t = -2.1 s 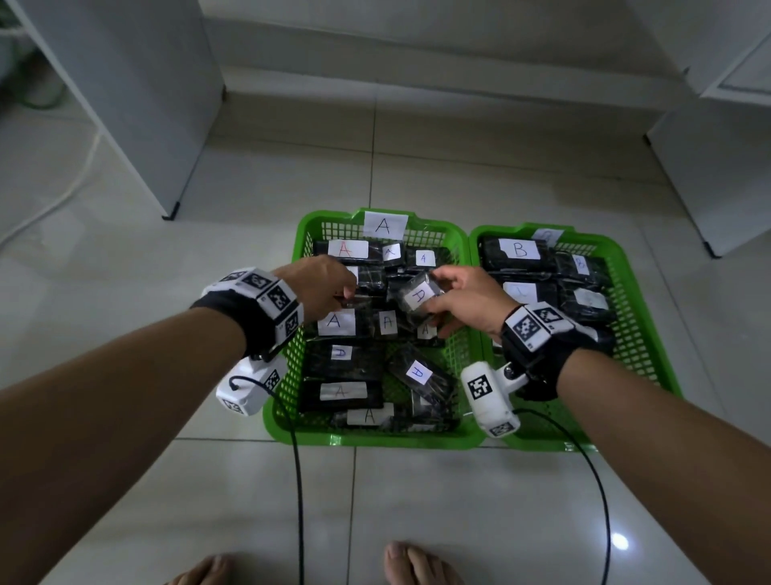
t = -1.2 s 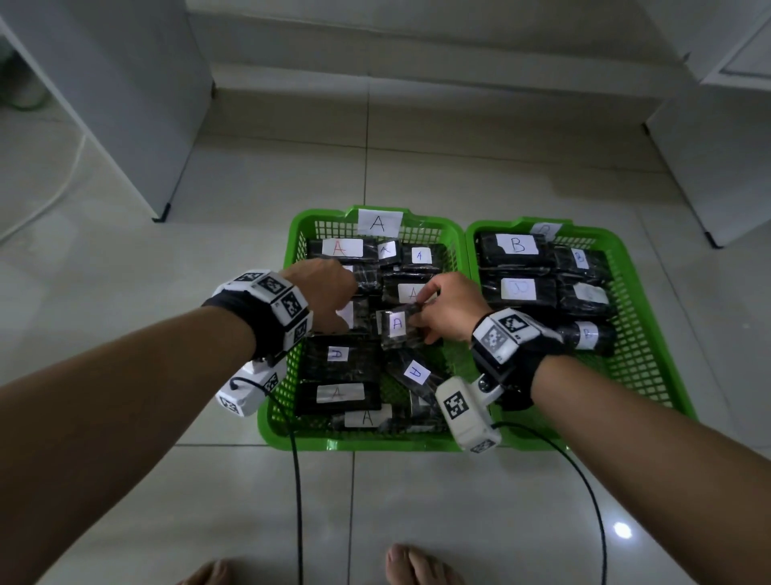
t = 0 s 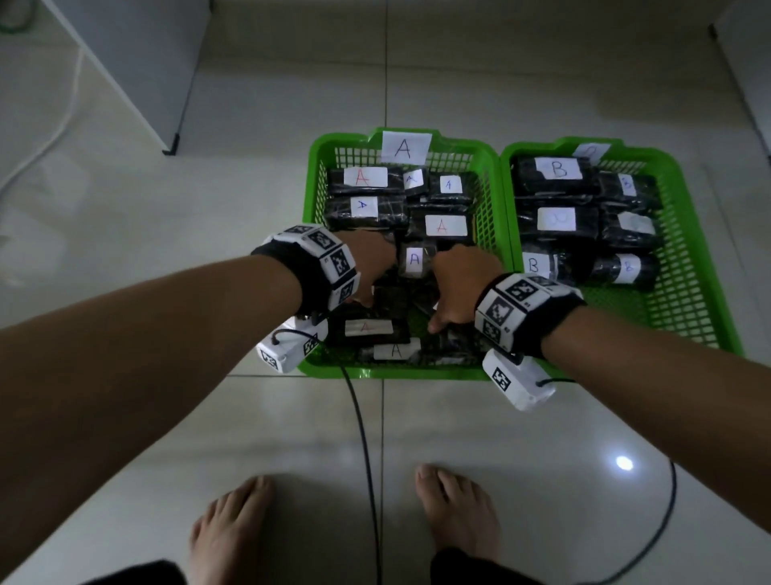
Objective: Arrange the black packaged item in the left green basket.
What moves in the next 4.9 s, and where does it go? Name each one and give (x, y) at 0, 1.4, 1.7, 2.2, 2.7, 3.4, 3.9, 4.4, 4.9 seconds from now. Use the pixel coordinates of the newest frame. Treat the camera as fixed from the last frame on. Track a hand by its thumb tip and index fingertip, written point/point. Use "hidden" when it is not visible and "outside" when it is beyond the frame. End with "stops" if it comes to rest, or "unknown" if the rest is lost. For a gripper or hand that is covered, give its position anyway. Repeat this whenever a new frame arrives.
large black packet with blue A label: (383, 297) (359, 236) (364, 253) (384, 250) (381, 252) (379, 249) (379, 246) (378, 244) (372, 239)
medium black packet with blue A label: hidden (414, 304) (426, 286) (421, 300) (424, 284) (420, 297) (439, 206) (434, 214) (437, 215)
left hand: (371, 291)/(377, 273) (356, 215)/(364, 212) (359, 224)/(365, 227) (359, 270)/(364, 246) (355, 269)/(365, 245) (367, 274)/(354, 240) (376, 273)/(376, 222) (371, 273)/(377, 220) (375, 339)/(371, 313)
right hand: (425, 336)/(446, 297) (416, 323)/(416, 300) (428, 303)/(430, 282) (420, 321)/(419, 297) (420, 307)/(428, 281) (419, 317)/(419, 289) (436, 237)/(443, 195) (431, 249)/(443, 210) (458, 330)/(449, 303)

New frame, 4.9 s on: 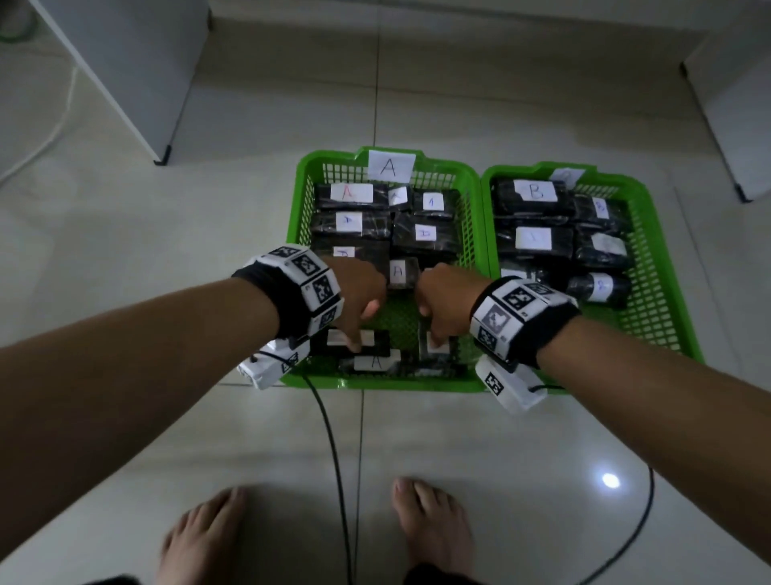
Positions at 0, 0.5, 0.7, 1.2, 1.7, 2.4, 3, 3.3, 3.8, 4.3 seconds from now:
large black packet with blue A label: (353, 255) (353, 255) (353, 255) (353, 255) (353, 255) (353, 255) (374, 292) (383, 308) (366, 302) (359, 256)
long black packet with red A label: (355, 340) (371, 313) (367, 241) (359, 196) (358, 186) (359, 182) (350, 185) stops
small black packet with black A label: (436, 344) (435, 307) (448, 264) (436, 211) (434, 203) (422, 185) (412, 191) stops
narrow black packet with blue A label: hidden (424, 356) (424, 356) (424, 356) (424, 356) (424, 356) (424, 356) (424, 356) (423, 325) (446, 246)
left hand: (355, 350)/(353, 324) (369, 329)/(360, 301) (367, 257)/(367, 235) (351, 206)/(361, 181) (351, 197)/(354, 173) (348, 201)/(347, 172) (374, 332)/(363, 313) (367, 355)/(362, 330) (351, 291)/(365, 265) (348, 269)/(343, 247)
right hand: (437, 342)/(429, 316) (433, 280)/(418, 279) (444, 242)/(420, 240) (418, 237)/(436, 186) (416, 225)/(428, 186) (413, 204)/(421, 178) (414, 226)/(411, 221) (415, 331)/(411, 321) (414, 323)/(418, 310) (445, 239)/(441, 249)

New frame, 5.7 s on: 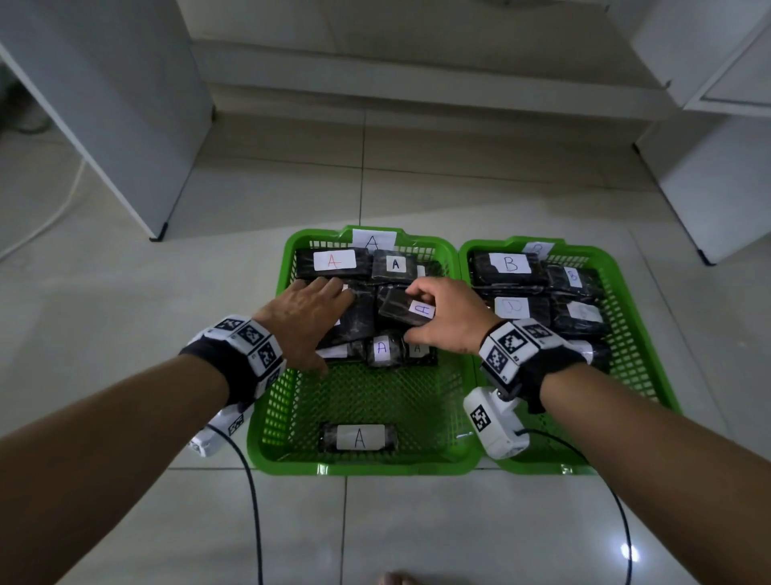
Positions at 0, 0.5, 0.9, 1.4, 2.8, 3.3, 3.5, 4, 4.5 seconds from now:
large black packet with blue A label: (352, 317) (354, 328) (339, 329) stops
narrow black packet with blue A label: (410, 308) (417, 292) (422, 293) (441, 288) (399, 294) (405, 297) stops
black roll packet with large A label: (359, 438) (359, 438) (370, 438) (373, 352) (339, 280) (350, 283) stops
left hand: (330, 368)/(348, 298) (352, 365)/(358, 315) (364, 449)/(358, 417) (359, 348)/(371, 329) (340, 291)/(354, 255) (336, 276)/(334, 240) (341, 275)/(335, 243) (352, 271)/(346, 239) (383, 248)/(380, 248)
right hand: (405, 338)/(404, 310) (406, 319)/(418, 285) (409, 318)/(420, 281) (438, 304)/(436, 286) (394, 303)/(395, 282) (452, 298)/(462, 268) (453, 293)/(462, 268) (452, 292)/(462, 283) (468, 290)/(448, 262)

